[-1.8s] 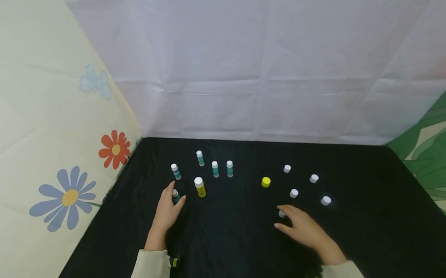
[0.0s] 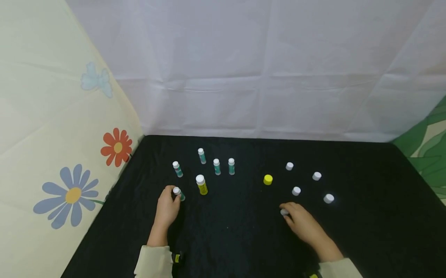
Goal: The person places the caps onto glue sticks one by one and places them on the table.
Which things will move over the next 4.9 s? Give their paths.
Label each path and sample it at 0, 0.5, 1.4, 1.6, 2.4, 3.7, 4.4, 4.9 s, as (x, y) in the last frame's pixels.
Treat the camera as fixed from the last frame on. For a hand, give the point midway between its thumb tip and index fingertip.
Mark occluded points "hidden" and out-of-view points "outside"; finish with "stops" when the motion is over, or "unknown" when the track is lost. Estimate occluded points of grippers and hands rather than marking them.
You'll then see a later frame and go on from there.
teal glue stick: (179, 194) (179, 195) (184, 198) (188, 198) (201, 206) (211, 210) (217, 212) (219, 214)
white glue stick cap: (284, 212) (284, 212) (284, 213) (284, 212) (279, 209) (273, 211) (272, 214) (269, 214)
left hand: (187, 193) (186, 193) (193, 193) (197, 192) (213, 201) (224, 208) (229, 211) (232, 213)
right hand: (291, 212) (292, 212) (294, 214) (294, 214) (291, 213) (284, 214) (282, 215) (279, 214)

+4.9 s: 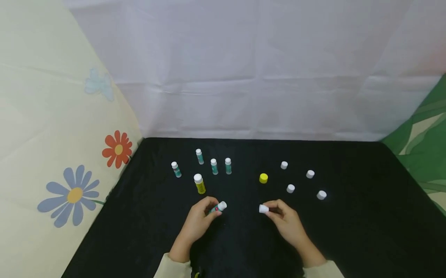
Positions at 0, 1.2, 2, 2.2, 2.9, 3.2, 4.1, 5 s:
teal glue stick: (216, 209) (224, 213) (226, 216) (227, 216) (229, 218) (229, 219) stops
white glue stick cap: (263, 208) (257, 212) (252, 213) (251, 214) (248, 215) (247, 216) (246, 218) (244, 221)
left hand: (229, 209) (237, 214) (240, 216) (241, 217) (243, 219) (244, 219) (245, 221) (246, 223)
right hand: (274, 210) (267, 213) (262, 214) (261, 215) (258, 216) (257, 216) (254, 219) (254, 221)

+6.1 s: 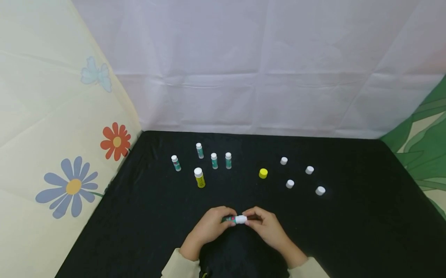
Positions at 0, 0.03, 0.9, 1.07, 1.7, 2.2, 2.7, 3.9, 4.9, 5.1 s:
teal glue stick: (231, 220) (231, 220) (232, 221) (232, 221) (232, 219) (234, 220) (236, 219) (242, 215) stops
white glue stick cap: (242, 219) (242, 219) (242, 220) (242, 220) (242, 219) (243, 220) (246, 219) (251, 214) stops
left hand: (246, 221) (246, 221) (247, 222) (247, 222) (247, 221) (249, 220) (252, 221) (253, 216) stops
right hand: (252, 219) (252, 219) (252, 221) (252, 221) (252, 220) (253, 220) (256, 220) (266, 213) (269, 201) (269, 201)

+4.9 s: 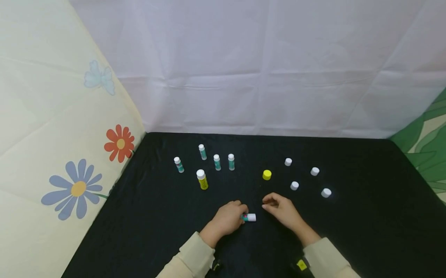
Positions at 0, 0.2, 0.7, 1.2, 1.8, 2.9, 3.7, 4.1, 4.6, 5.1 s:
left hand: (255, 219) (255, 219) (256, 218) (247, 212) (234, 204) (211, 189) (211, 185) (211, 184) (212, 181) (212, 180)
right hand: (272, 204) (273, 203) (275, 198) (275, 194) (277, 192) (278, 186) (281, 179) (280, 176) (276, 173) (275, 172)

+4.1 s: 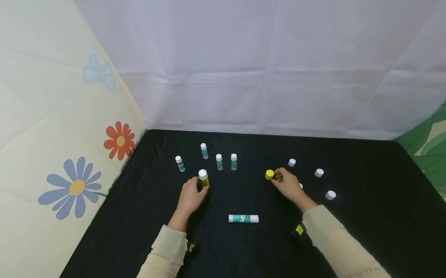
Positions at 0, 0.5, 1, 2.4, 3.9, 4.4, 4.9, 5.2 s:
yellow glue stick: (204, 179) (204, 179) (204, 179) (210, 183) (217, 186) (221, 188) (224, 191) (226, 191)
yellow glue stick cap: (270, 175) (269, 173) (268, 173) (271, 176) (265, 182) (264, 185) (260, 187) (259, 188)
left hand: (213, 184) (214, 181) (214, 180) (220, 183) (227, 187) (231, 190) (234, 193) (236, 194)
right hand: (283, 177) (280, 174) (278, 172) (282, 176) (275, 184) (275, 186) (272, 187) (270, 188)

